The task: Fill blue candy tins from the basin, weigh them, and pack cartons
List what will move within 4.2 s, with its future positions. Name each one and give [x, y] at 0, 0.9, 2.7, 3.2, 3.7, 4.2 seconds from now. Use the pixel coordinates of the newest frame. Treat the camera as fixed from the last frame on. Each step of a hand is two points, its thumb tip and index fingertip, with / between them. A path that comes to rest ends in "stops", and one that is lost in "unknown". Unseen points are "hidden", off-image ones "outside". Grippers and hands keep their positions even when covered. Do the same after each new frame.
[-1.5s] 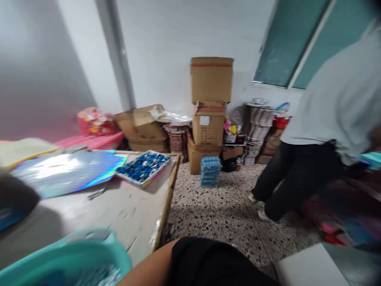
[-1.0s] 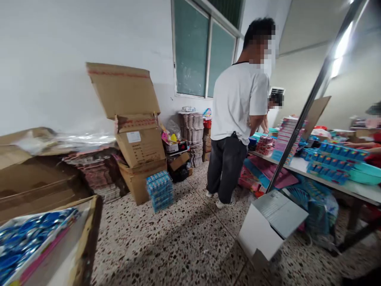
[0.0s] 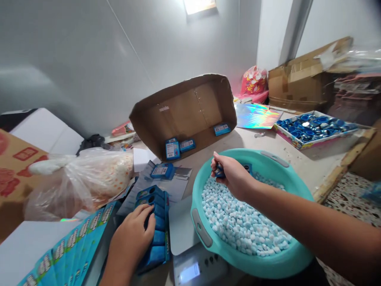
handful of blue caps: [219, 171] [216, 177] [207, 186] [206, 189] [203, 189] [205, 184]
small blue cap: hidden hidden hidden hidden [162, 189] [152, 186]
right hand: [213, 153]/[213, 165] [207, 160]/[209, 173] [201, 176]/[201, 178] [200, 179]/[202, 182] [198, 178]/[201, 181] [202, 174]/[204, 176]

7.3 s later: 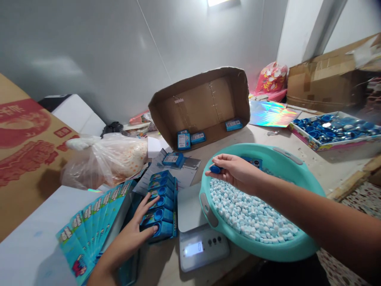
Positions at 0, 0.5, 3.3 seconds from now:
left hand: [156, 222]/[157, 198] [157, 222]/[157, 219] unknown

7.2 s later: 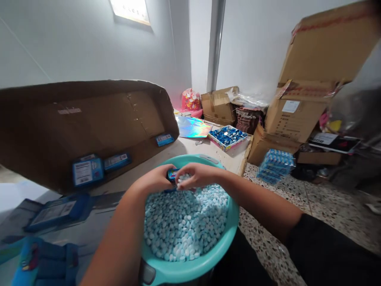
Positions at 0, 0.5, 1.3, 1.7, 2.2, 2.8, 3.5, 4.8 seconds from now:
blue candy tin: [172, 180] [178, 184] [175, 185] [175, 185] [176, 184] [175, 184] [171, 181] [167, 186]
right hand: [178, 189]/[178, 189] [187, 146]/[188, 149] [185, 153]/[185, 154] [183, 154]/[183, 155] [178, 153]/[178, 162] [180, 168]/[178, 168] [186, 176]/[191, 180] [181, 149]/[182, 152]

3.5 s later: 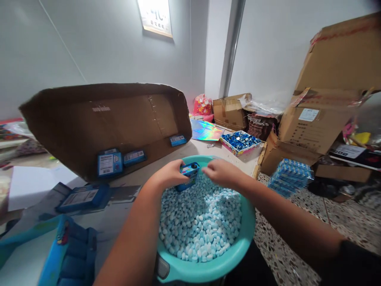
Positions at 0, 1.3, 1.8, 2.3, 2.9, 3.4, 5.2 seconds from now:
blue candy tin: [188, 176] [190, 177] [190, 180] [190, 179] [189, 177] [188, 178] [195, 180]
left hand: [188, 181]/[187, 173] [189, 184]/[189, 173] [189, 184]/[190, 173] [191, 185]/[192, 171] [191, 183]/[192, 177] [188, 182]/[190, 174] [203, 168]/[198, 169]
right hand: [199, 175]/[203, 179] [196, 147]/[197, 151] [198, 151]/[198, 155] [198, 150]/[198, 161] [195, 150]/[192, 164] [189, 159]/[183, 164] [194, 157]/[198, 160]

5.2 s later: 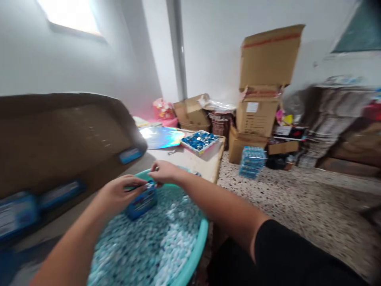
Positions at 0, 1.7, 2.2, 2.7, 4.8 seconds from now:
blue candy tin: [142, 202] hidden hidden [135, 203] outside

